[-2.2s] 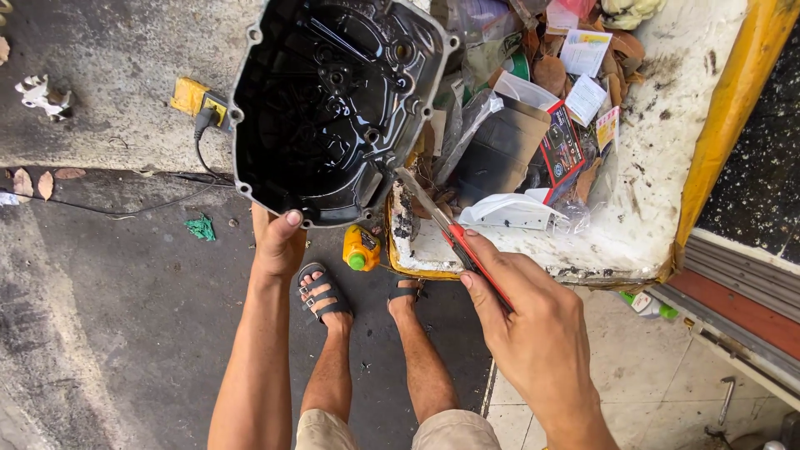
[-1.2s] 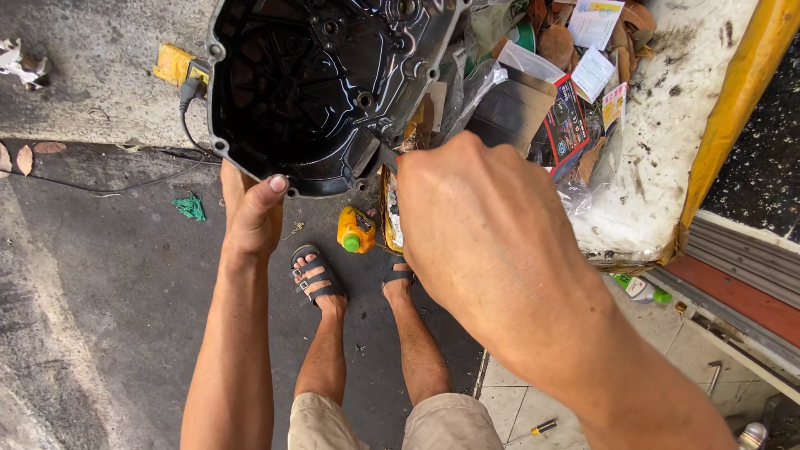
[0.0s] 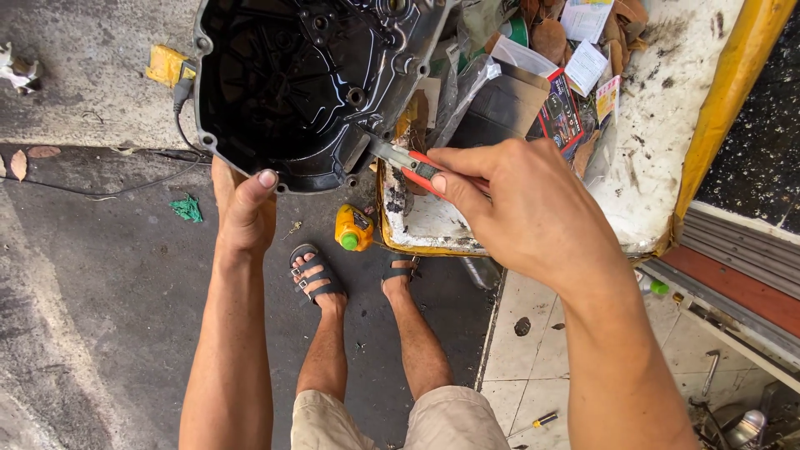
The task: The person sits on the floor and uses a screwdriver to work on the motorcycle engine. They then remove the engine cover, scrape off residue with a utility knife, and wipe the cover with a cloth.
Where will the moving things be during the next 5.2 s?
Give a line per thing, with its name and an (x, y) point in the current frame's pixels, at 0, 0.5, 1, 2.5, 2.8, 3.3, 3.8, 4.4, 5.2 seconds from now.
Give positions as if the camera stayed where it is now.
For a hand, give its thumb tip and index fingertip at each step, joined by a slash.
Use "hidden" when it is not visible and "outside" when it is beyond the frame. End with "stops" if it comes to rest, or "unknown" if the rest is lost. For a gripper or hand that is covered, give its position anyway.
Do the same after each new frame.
silver engine cover with black interior: (312, 77) (311, 78) (317, 78) (309, 72) (318, 76) (332, 80) (338, 82) (346, 91) (341, 92)
red utility knife: (422, 169) (445, 189) (503, 239) (435, 189) (431, 192) (451, 221) (458, 305) (413, 255) (461, 296)
left hand: (272, 183)/(255, 119) (271, 184)/(253, 117) (273, 186)/(255, 121) (266, 179)/(260, 133) (282, 188)/(258, 127) (319, 204)/(231, 120) (322, 212)/(216, 132) (340, 215)/(238, 130) (334, 222)/(232, 134)
right hand: (446, 185)/(438, 159) (472, 209)/(463, 180) (508, 272)/(501, 231) (470, 227)/(449, 199) (462, 233)/(441, 198) (461, 254)/(466, 232) (474, 323)/(456, 298) (425, 287)/(418, 253) (470, 314)/(459, 286)

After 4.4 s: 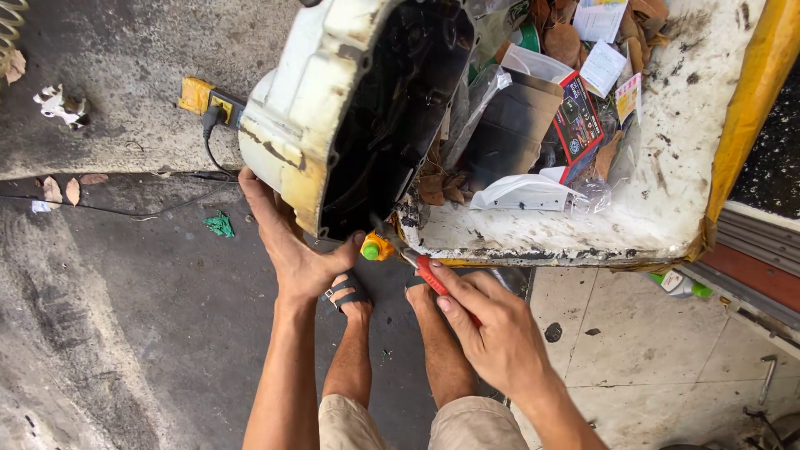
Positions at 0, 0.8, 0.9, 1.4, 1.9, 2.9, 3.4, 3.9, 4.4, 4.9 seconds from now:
silver engine cover with black interior: (356, 115) (352, 116) (353, 116) (345, 101) (350, 102) (349, 102) (355, 105) stops
red utility knife: (428, 269) (479, 306) (479, 316) (481, 313) (463, 202) (461, 187) (470, 184) (473, 193) (461, 199) (519, 267)
left hand: (356, 233)/(258, 159) (350, 239)/(253, 162) (350, 241)/(251, 166) (329, 229)/(286, 168) (342, 229)/(261, 158) (345, 235)/(244, 160) (348, 241)/(246, 157) (355, 236)/(264, 146) (349, 232)/(269, 138) (351, 228)/(257, 142)
right hand: (441, 300)/(433, 267) (490, 325)/(478, 297) (495, 328)/(474, 308) (489, 346)/(492, 301) (487, 251)/(476, 203) (497, 224)/(468, 181) (510, 221)/(474, 179) (508, 233)/(473, 187) (490, 224)/(470, 200) (535, 299)/(520, 260)

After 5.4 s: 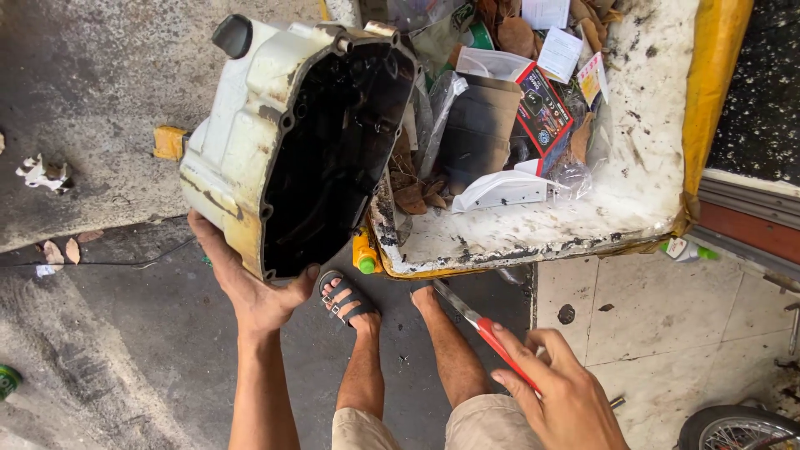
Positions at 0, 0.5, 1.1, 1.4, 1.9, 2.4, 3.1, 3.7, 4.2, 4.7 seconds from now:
silver engine cover with black interior: (298, 148) (297, 141) (307, 152) (307, 155) (311, 156) (313, 159) (305, 160) (303, 162) (306, 166) (313, 172)
red utility knife: (490, 333) (420, 250) (421, 211) (426, 207) (435, 213) (439, 215) (493, 265) (548, 338) (555, 327) (397, 279)
left hand: (314, 269)/(199, 207) (304, 264)/(232, 197) (334, 264)/(219, 204) (335, 267)/(225, 206) (350, 274)/(240, 215) (350, 272)/(235, 214) (335, 264)/(222, 213) (326, 273)/(226, 216) (332, 279)/(231, 222) (333, 283)/(230, 234)
right hand: (506, 375)/(495, 333) (443, 287)/(421, 244) (441, 236)/(429, 212) (449, 229)/(441, 213) (451, 236)/(443, 222) (464, 241)/(443, 218) (501, 301)/(502, 259) (546, 372)/(551, 336) (564, 364)/(563, 325) (412, 308)/(394, 275)

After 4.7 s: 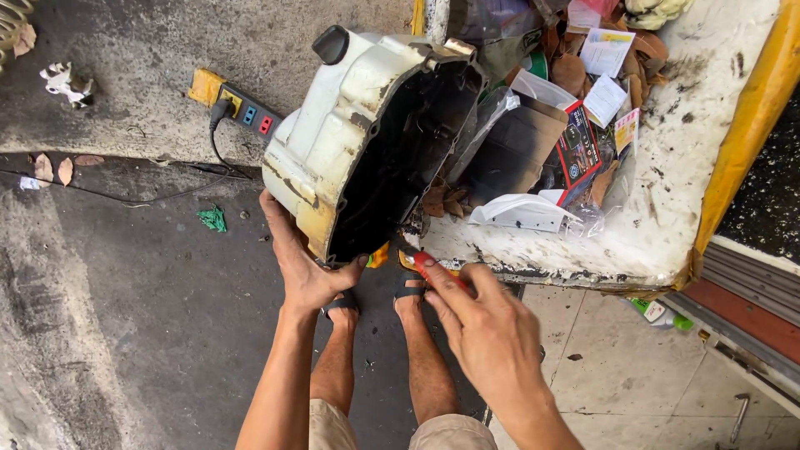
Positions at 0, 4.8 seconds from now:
red utility knife: (428, 265) outside
right hand: (435, 297)/(426, 260) outside

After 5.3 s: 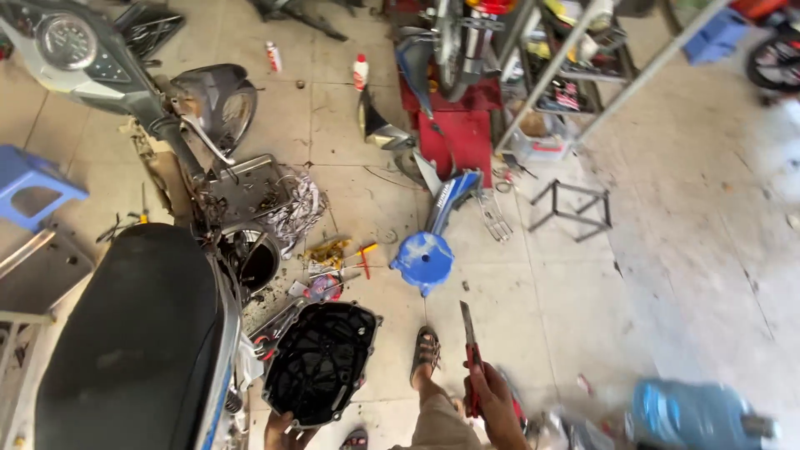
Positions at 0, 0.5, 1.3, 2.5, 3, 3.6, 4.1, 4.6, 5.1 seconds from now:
silver engine cover with black interior: hidden (324, 311) (323, 223) (344, 198) stops
red utility knife: (472, 357) (417, 220) (331, 155) (353, 165) (341, 184) (318, 210) (321, 212) (329, 218) (349, 257)
yellow and white striped cloth: (328, 254) (328, 254) (328, 254) (328, 254) (321, 255) (318, 228) (317, 224) (289, 266) (304, 245)
right hand: (476, 369)/(463, 367) (417, 225)/(418, 228) (329, 159)/(331, 162) (362, 175)/(355, 168) (350, 188)/(344, 185) (322, 206)/(322, 211) (327, 212)/(329, 215) (335, 215)/(336, 218) (352, 255)/(354, 256)

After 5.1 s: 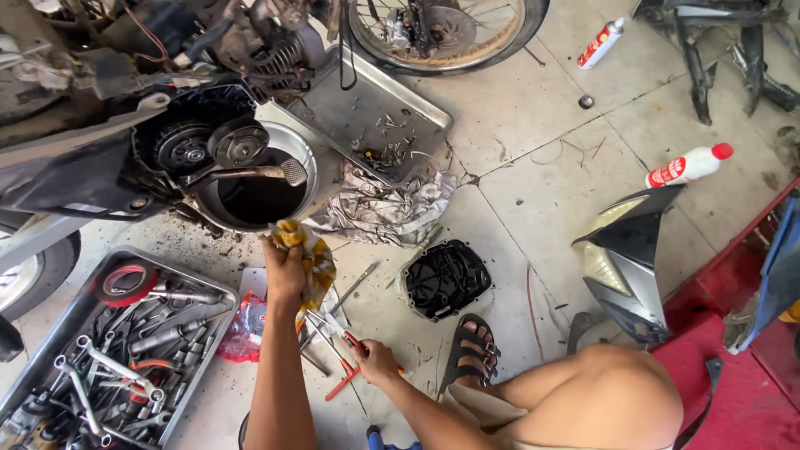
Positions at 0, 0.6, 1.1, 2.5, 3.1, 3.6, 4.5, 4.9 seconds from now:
silver engine cover with black interior: (446, 279) (446, 279) (446, 279) (473, 244) (471, 243) (468, 242) (475, 240) (476, 240)
yellow and white striped cloth: (306, 256) (375, 229) (442, 282) (488, 271) (489, 266) (519, 266) (500, 265) (495, 283)
left hand: (296, 247)/(292, 234) (378, 219)/(387, 234) (439, 285)/(444, 295) (448, 258)/(432, 250) (446, 258)/(431, 248) (445, 260)/(429, 251) (450, 256)/(435, 247) (451, 255)/(437, 247)
right hand: (354, 345)/(358, 348) (386, 239)/(380, 199) (471, 280)/(440, 260) (491, 272)/(492, 267) (491, 262)/(493, 262) (528, 254)/(530, 255) (495, 262)/(499, 258) (505, 296)/(507, 294)

